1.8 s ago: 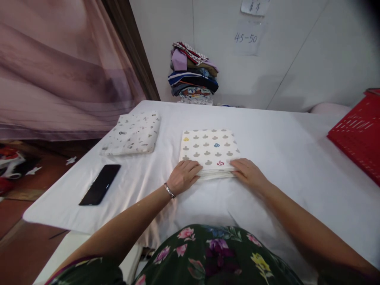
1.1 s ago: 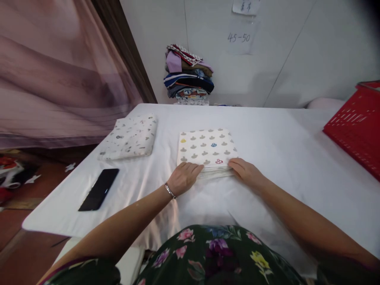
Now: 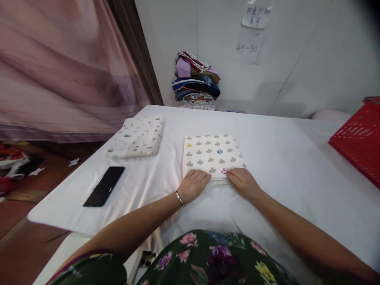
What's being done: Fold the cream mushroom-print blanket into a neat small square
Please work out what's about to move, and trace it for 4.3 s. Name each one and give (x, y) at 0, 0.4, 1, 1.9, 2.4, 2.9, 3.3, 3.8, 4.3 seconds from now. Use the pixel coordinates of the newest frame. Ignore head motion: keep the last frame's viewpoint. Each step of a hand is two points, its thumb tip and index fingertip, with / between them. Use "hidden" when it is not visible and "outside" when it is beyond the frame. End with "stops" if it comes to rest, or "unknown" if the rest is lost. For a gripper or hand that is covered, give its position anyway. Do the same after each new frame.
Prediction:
left hand: (206, 180)/(211, 177) (200, 183)/(202, 180) (206, 180)/(202, 164) (190, 144)/(191, 141) (172, 131)/(173, 134) (196, 154)/(196, 147) (184, 168)/(182, 170) (187, 169)/(184, 168) (192, 177)/(186, 181)
right hand: (232, 178)/(225, 175) (234, 180)/(225, 176) (225, 164)/(226, 153) (221, 147)/(226, 139) (221, 147)/(225, 140) (222, 147)/(226, 140) (210, 167)/(207, 159) (189, 186)/(187, 174) (195, 175)/(191, 169)

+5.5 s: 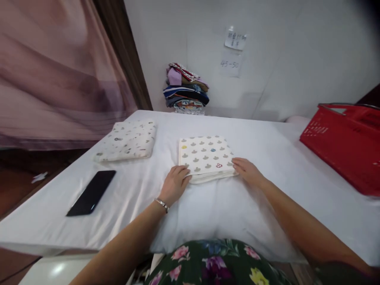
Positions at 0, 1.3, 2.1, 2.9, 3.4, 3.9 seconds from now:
left hand: (190, 177)/(192, 172) (197, 173)/(196, 169) (199, 179)/(201, 171) (196, 181)/(198, 169) (196, 182)/(199, 170) (203, 187)/(205, 172)
right hand: (237, 164)/(232, 160) (234, 171)/(234, 159) (241, 169)/(238, 163) (242, 170)/(240, 168) (241, 170)/(239, 167) (233, 181)/(230, 165)

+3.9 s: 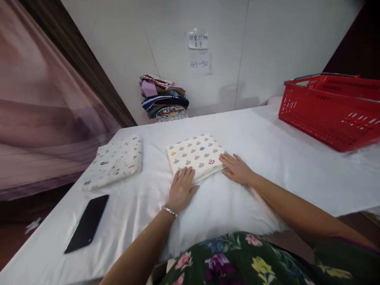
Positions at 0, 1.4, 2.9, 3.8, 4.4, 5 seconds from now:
cream mushroom-print blanket: (196, 156) (200, 157) (226, 157) (227, 156) (207, 157) (191, 160)
left hand: (197, 186)/(196, 171) (175, 148)/(173, 152) (203, 154)/(203, 153) (207, 153)/(203, 155) (186, 146)/(185, 150) (169, 147)/(165, 149)
right hand: (224, 173)/(218, 159) (215, 151)/(220, 145) (213, 135)/(216, 133) (238, 137)/(240, 134) (225, 141)/(227, 138) (211, 146)/(214, 148)

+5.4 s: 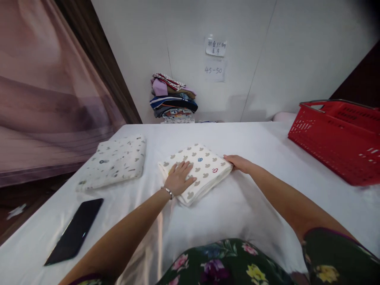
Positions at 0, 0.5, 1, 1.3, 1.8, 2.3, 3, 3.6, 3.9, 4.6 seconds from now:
left hand: (195, 180)/(194, 167) (195, 186)/(194, 173) (196, 187)/(195, 174) (198, 190)/(197, 175) (195, 201)/(194, 186) (166, 177)/(166, 178) (168, 170)/(170, 178) (166, 164)/(166, 168) (166, 161)/(167, 166) (167, 164)/(163, 164)
right hand: (223, 157)/(222, 161) (228, 172)/(227, 160) (232, 169)/(229, 164) (232, 170)/(229, 161) (231, 173)/(225, 162) (182, 195)/(185, 193) (182, 197)/(184, 198) (184, 202)/(183, 200) (187, 199)/(182, 197) (187, 195)/(182, 191)

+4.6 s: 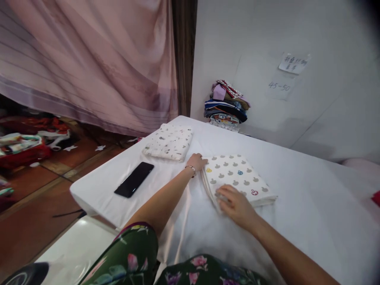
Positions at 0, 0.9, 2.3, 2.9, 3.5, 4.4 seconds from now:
cream mushroom-print blanket: (236, 178) (232, 183) (234, 171) (232, 172) (229, 172) (223, 174)
right hand: (222, 197)/(217, 191) (239, 156)/(239, 151) (260, 199)/(253, 185) (260, 200)/(254, 190) (238, 173)/(235, 172) (208, 158)/(209, 161)

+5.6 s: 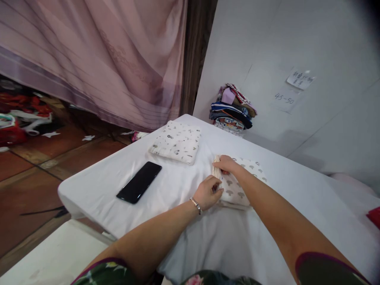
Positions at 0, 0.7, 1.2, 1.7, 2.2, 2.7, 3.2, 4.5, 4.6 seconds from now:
left hand: (222, 190)/(223, 186) (219, 185)/(217, 181) stops
right hand: (215, 166)/(218, 168) (214, 163)/(215, 165) (221, 173)/(214, 170) (218, 166)/(220, 158) (231, 163)/(230, 157) (239, 158)/(236, 158) (236, 157)/(233, 157) (234, 161)/(236, 156) (235, 161)/(236, 157)

